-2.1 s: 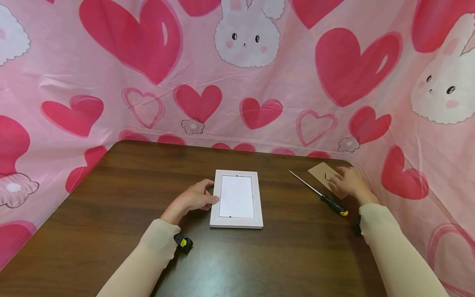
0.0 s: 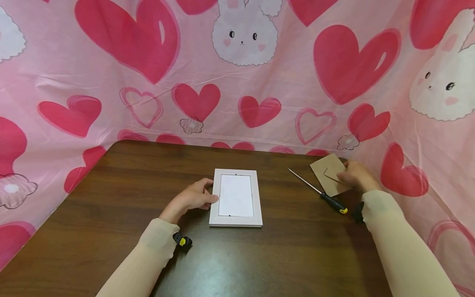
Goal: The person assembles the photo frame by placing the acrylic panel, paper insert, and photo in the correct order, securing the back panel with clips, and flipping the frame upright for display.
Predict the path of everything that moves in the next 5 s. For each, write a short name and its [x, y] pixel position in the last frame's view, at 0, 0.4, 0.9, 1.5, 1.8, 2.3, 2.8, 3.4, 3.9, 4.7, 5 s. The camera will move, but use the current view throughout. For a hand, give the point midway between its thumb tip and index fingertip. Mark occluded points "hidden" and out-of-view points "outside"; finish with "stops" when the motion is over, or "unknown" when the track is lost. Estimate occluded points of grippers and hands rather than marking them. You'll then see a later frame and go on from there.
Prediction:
brown cardboard back panel with stand: [330, 174] [331, 169] [309, 161] [277, 166] [263, 173] [247, 183] [240, 188] [237, 192] stops
right hand: [345, 172] [347, 166] [324, 158] [289, 163] [275, 171] [258, 181] [251, 186] [247, 189] stops

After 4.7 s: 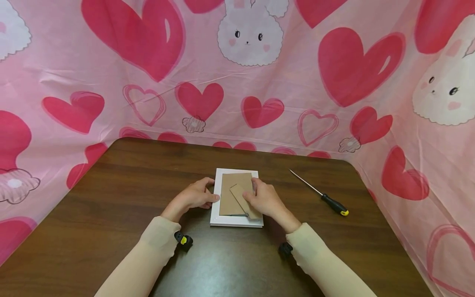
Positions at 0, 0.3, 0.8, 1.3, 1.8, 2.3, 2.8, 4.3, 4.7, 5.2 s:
right hand: [247, 187] [246, 190] [246, 189] [246, 190] [245, 190] [245, 190] [245, 189] [322, 189] [323, 196] [318, 190]

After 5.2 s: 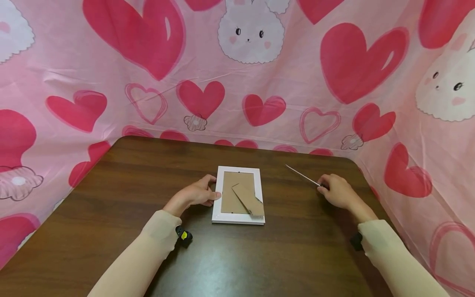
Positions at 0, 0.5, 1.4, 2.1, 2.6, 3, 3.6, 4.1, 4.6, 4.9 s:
screwdriver with black and yellow handle: [319, 185] [294, 177] [277, 179] [276, 179] [273, 180] [273, 181] [268, 185] [267, 189] stops
right hand: [319, 188] [295, 180] [276, 182] [273, 180] [269, 181] [269, 182] [267, 189] [267, 193] [267, 197] [268, 198]

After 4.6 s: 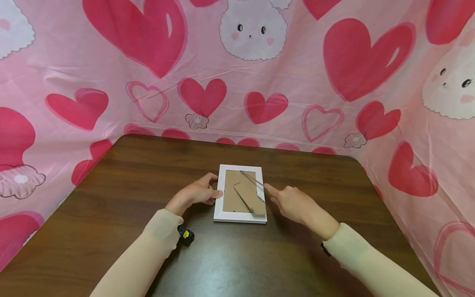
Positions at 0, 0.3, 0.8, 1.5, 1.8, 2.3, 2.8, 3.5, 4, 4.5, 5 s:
screwdriver with black and yellow handle: [268, 189] [267, 189] [266, 190] [265, 192] [264, 192] [264, 193] [263, 194] [269, 191] [270, 192] [266, 198] [263, 199]
right hand: [269, 195] [269, 196] [269, 197] [270, 197] [270, 198] [268, 200] [268, 200] [271, 197] [271, 197] [264, 203] [261, 204]

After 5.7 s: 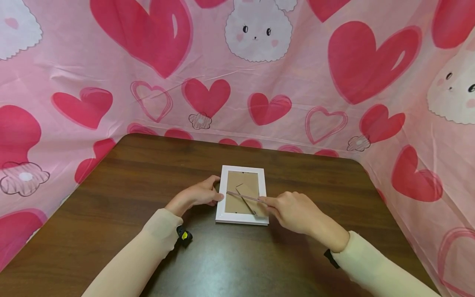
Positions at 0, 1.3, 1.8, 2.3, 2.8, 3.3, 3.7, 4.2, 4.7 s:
screwdriver with black and yellow handle: [266, 201] [266, 206] [266, 207] [267, 208] [267, 208] [267, 207] [267, 207] [272, 204] [278, 205]
right hand: [264, 207] [265, 211] [265, 212] [264, 213] [264, 213] [265, 212] [266, 212] [270, 210] [281, 209]

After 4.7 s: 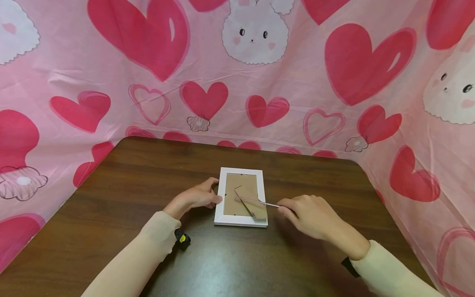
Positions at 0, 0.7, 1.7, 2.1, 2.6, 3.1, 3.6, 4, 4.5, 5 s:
screwdriver with black and yellow handle: [277, 206] [281, 213] stops
right hand: [279, 211] [289, 218] stops

